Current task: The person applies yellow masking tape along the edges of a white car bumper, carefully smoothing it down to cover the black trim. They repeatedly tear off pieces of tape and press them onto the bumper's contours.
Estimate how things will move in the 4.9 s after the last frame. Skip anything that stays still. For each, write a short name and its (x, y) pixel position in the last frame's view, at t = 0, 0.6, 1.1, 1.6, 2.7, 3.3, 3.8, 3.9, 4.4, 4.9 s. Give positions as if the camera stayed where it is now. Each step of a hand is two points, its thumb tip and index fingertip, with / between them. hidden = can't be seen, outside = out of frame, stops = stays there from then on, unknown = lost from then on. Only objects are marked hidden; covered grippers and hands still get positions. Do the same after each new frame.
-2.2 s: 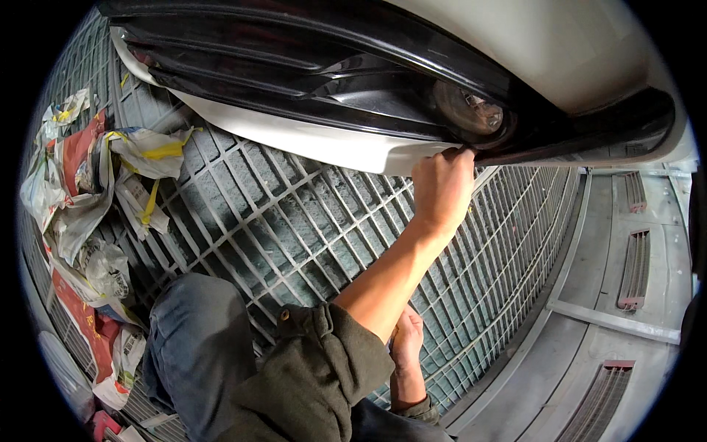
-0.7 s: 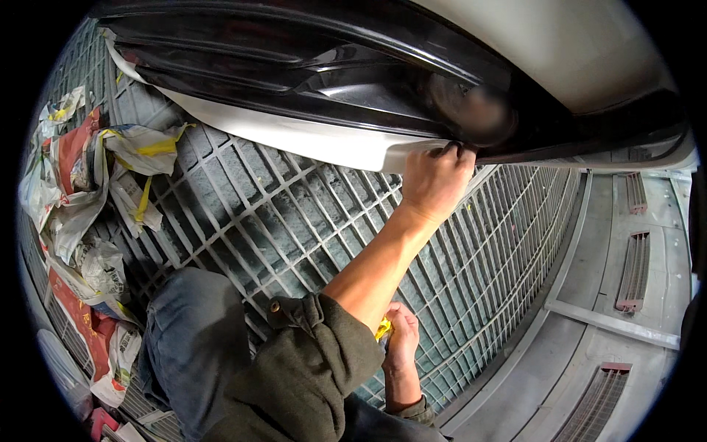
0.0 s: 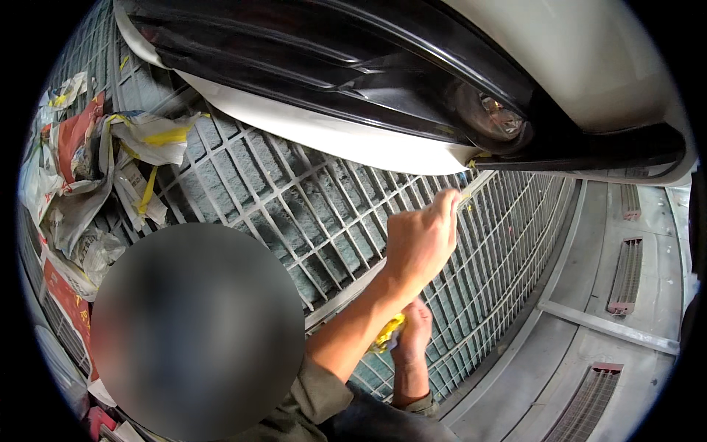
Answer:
crumpled wad of yellow masking tape: (389, 331) (461, 291) (435, 301) (432, 305) (425, 307) (454, 283) (440, 303) stops
left hand: (454, 210)/(452, 203) (463, 206)/(456, 194) (478, 172)/(465, 173) (471, 169)/(464, 169) (468, 162)/(462, 162) (463, 225)/(460, 219) (465, 169)/(458, 167) stops
right hand: (408, 302)/(400, 292) (489, 272)/(480, 264) (461, 281)/(450, 275) (455, 284)/(448, 278) (449, 289)/(441, 282) (480, 265)/(474, 258) (467, 282)/(459, 277) (467, 283)/(459, 278) stops

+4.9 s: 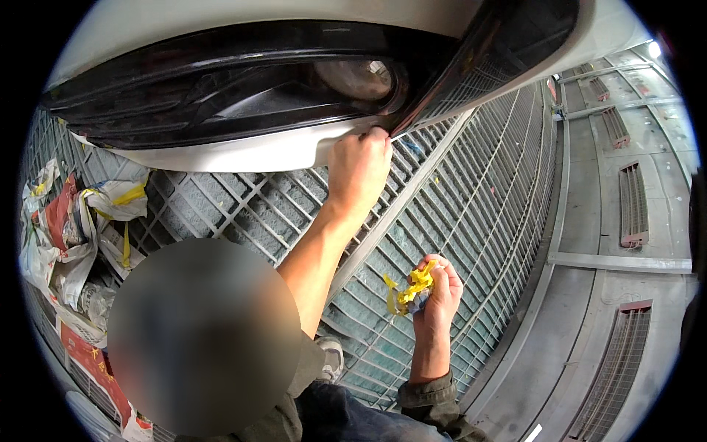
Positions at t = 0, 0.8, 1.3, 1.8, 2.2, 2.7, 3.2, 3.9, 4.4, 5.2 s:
crumpled wad of yellow masking tape: (413, 288) (417, 286) (422, 274) (447, 277) (420, 289) (413, 292) (406, 290) (404, 293) stops
left hand: (388, 140)/(384, 141) (394, 138)/(385, 145) (410, 238)/(406, 238) (406, 210)/(407, 196) (403, 156)/(401, 137) (409, 150)/(401, 134) (410, 156)/(400, 139) (418, 158)/(400, 139) (413, 158)/(401, 147) (414, 161)/(398, 130)
right hand: (434, 265)/(425, 261) (441, 258)/(430, 254) (434, 245)/(423, 232) (460, 246)/(447, 241) (443, 260)/(425, 258) (431, 261)/(416, 260) (424, 259)/(410, 260) (420, 261)/(406, 262) (419, 259)/(402, 262) (420, 261)/(400, 264)

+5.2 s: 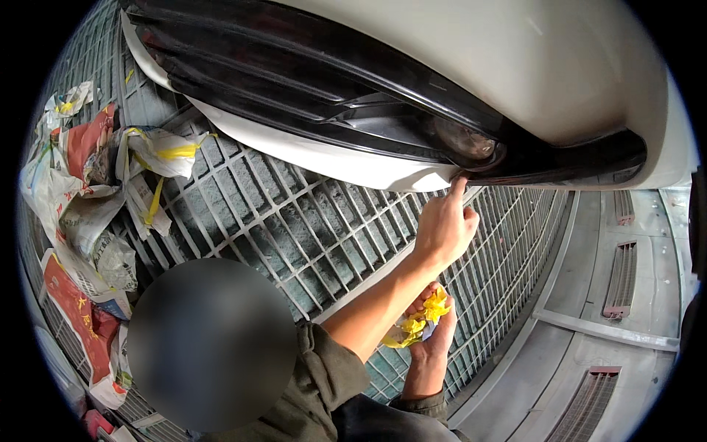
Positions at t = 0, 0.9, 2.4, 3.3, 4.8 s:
crumpled wad of yellow masking tape: (425, 316) (423, 317) (423, 313) (423, 316) (458, 251)
right hand: (450, 292)/(433, 290) (434, 288)/(422, 276) (437, 289)/(425, 286) (441, 289)/(423, 277) (458, 209)/(468, 196)

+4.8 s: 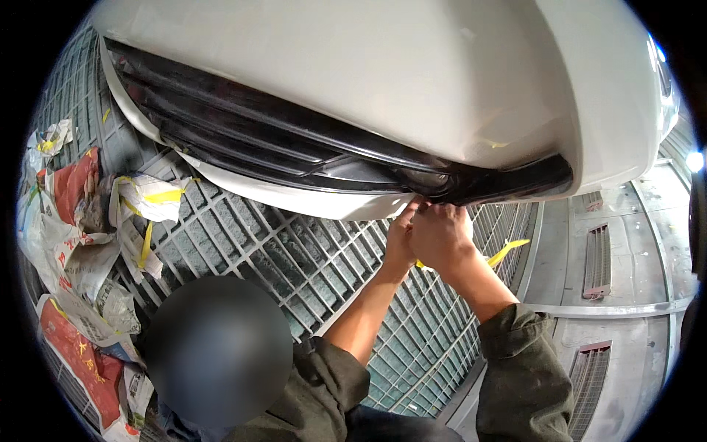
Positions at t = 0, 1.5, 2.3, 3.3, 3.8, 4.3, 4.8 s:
crumpled wad of yellow masking tape: (422, 263) (429, 259) (415, 327) (121, 250) (89, 373) hidden hidden
large crumpled newspaper masking sheets: (86, 263) (86, 263) (86, 263) (86, 263) (67, 325) hidden hidden
left hand: (427, 220)/(421, 194) (411, 213)/(418, 203) (411, 281)/(413, 252) (84, 358)/(67, 335) (105, 363)/(106, 359) unknown
right hand: (417, 226)/(425, 212) (412, 228)/(408, 206) (424, 308)/(426, 255) (96, 222)/(99, 212) (80, 380)/(76, 348) unknown

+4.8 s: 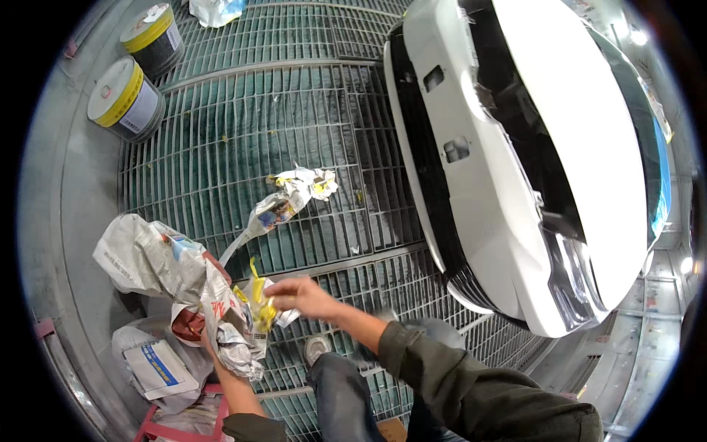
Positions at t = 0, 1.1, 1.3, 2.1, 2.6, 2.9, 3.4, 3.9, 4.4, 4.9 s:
crumpled wad of yellow masking tape: (257, 301) (232, 172) (230, 64) outside hidden hidden hidden hidden hidden hidden
large crumpled newspaper masking sheets: (188, 287) (148, 113) (183, 24) outside outside hidden hidden hidden hidden hidden
small crumpled newspaper piece with tape: (292, 194) (225, 73) (246, 13) hidden hidden hidden hidden hidden hidden hidden
long strip of yellow masking tape: hidden hidden hidden hidden hidden (394, 59) (402, 64) (390, 85) (363, 132) (328, 186)
left hand: (219, 315)/(225, 309) (189, 160)/(203, 177) (188, 65)/(199, 83) outside outside outside (366, 2)/(370, 4) (361, 6)/(364, 10) (361, 11)/(363, 15) (358, 25)/(360, 28)
right hand: (276, 305)/(266, 293) (191, 93)/(188, 111) (203, 22)/(204, 33) outside (373, 50)/(372, 58) (392, 53)/(392, 64) (396, 62)/(395, 66) (366, 81)/(364, 86) (306, 121)/(303, 125) (242, 163)/(238, 166)

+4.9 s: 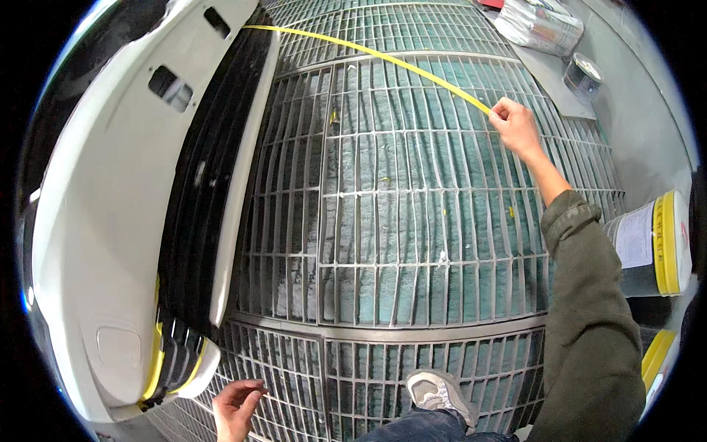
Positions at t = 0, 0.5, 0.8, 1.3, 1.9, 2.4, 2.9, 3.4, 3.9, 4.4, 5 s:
long strip of yellow masking tape: (378, 54) (408, 41) (493, 133) (354, 391) (306, 437) outside (318, 427) (321, 421) (311, 394) (285, 432) (283, 434)
short strip of yellow masking tape: hidden hidden hidden hidden (157, 297) (157, 297) (158, 286) (188, 350) (244, 431) (261, 437) (262, 435)
left hand: (256, 393)/(256, 385) (274, 349)/(276, 338) (305, 339)/(305, 324) (342, 441)/(350, 436) outside outside outside outside (241, 425)/(255, 427) stops
right hand: (494, 114)/(499, 116) (535, 118)/(537, 123) (611, 190)/(610, 192) (355, 416)/(352, 412) (177, 282)/(176, 268) (161, 282)/(166, 289) (163, 287)/(161, 290) (196, 343)/(197, 356) (247, 433)/(250, 425) (179, 310)/(179, 292) (164, 300)/(165, 292)

